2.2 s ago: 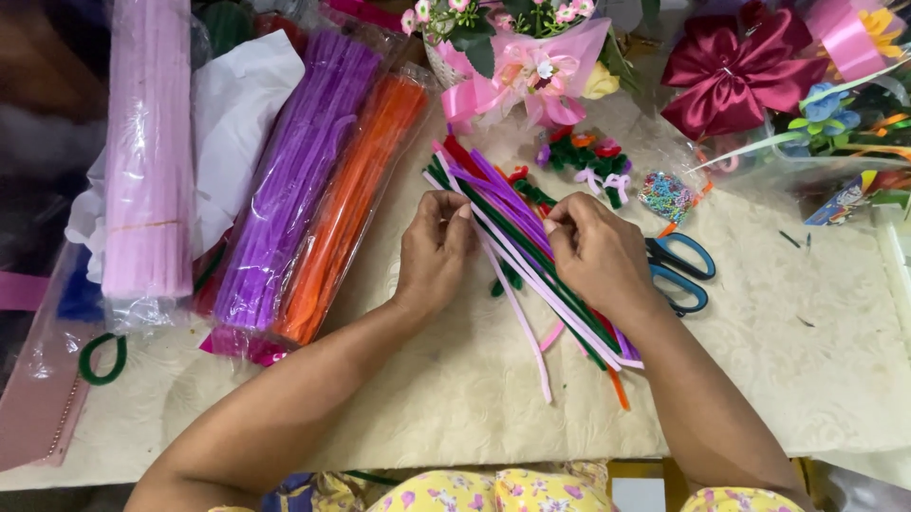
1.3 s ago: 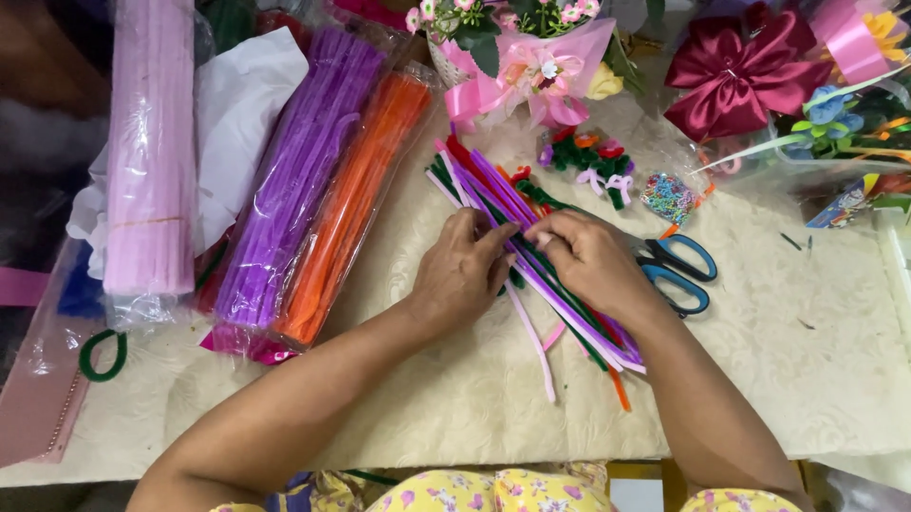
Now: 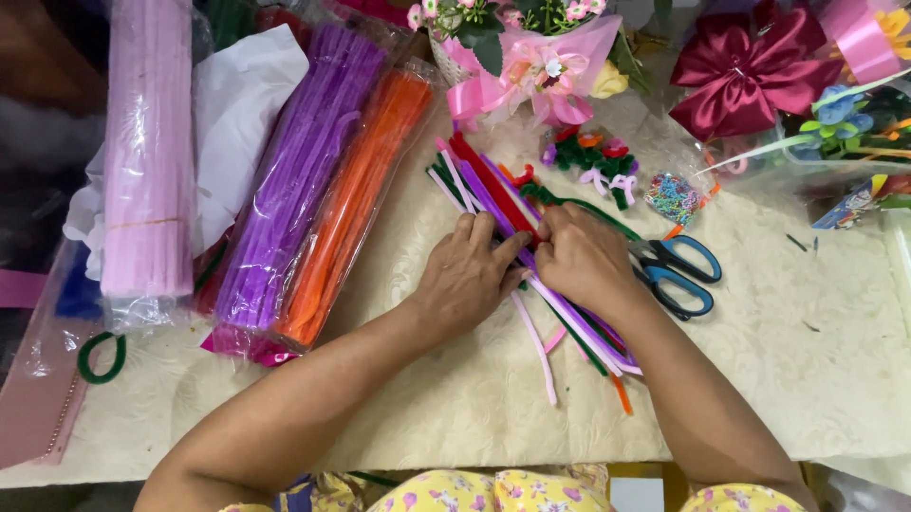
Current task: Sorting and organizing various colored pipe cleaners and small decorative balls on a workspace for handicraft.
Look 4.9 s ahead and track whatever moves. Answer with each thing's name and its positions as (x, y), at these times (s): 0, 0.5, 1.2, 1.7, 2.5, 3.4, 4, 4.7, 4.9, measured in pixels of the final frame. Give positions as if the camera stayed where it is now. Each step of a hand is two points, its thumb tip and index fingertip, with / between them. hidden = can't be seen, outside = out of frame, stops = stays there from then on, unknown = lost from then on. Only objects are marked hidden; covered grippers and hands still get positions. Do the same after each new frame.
red pipe cleaner: (530, 222) (574, 197) (591, 177) (641, 259) (637, 110) (612, 36) (616, 119) (658, 139) (684, 127)
clear pen with black ink: hidden hidden hidden (610, 231) (637, 227) (608, 51) (592, 16) (621, 155) (631, 156)
loose bunch of multicolored pipe cleaners: (532, 259) (548, 259) (558, 254) (558, 254) (558, 248) (588, 244) stops
left hand: (523, 271)/(525, 233) (524, 268)/(525, 233) (552, 190)/(571, 172) (543, 294)/(555, 257) (558, 310)/(569, 301) (561, 130)/(591, 113) (501, 93)/(547, 38) (578, 154)/(600, 137) (570, 164)/(610, 134)
right hand: (546, 246)/(551, 238) (581, 212)/(574, 205) (648, 197)/(634, 197) (622, 263)/(639, 257) (638, 204)/(630, 204) (691, 113)/(658, 119) (733, 141)/(705, 115) (770, 134)/(734, 109) (765, 126)/(735, 98)

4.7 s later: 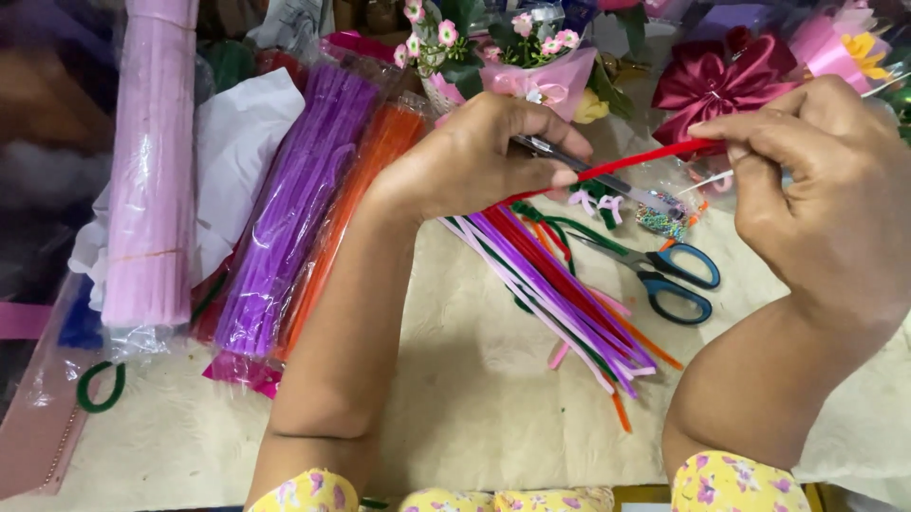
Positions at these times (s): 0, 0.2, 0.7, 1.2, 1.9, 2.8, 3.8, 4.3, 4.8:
red pipe cleaner: (633, 159) (658, 146) (630, 147) (641, 152) (649, 154) (662, 143) (674, 133) (672, 132) (652, 125)
clear pen with black ink: (598, 175) (608, 176) (608, 141) (619, 137) (612, 143) (625, 131) (607, 159) (622, 182) (679, 136)
left hand: (554, 177)/(575, 159) (547, 187)/(584, 156) (576, 152)/(594, 94) (588, 133)/(602, 100) (583, 147)/(602, 114) (602, 142)/(620, 118) (602, 155)/(610, 150) (606, 171)/(620, 160) (628, 145)/(631, 114)
right hand: (745, 150)/(707, 127) (739, 143)/(708, 117) (638, 163)/(626, 158) (640, 160)/(643, 146) (640, 161)/(641, 151) (645, 153)/(643, 146) (710, 128)/(709, 123) (700, 120)/(698, 120) (625, 142)/(630, 141)

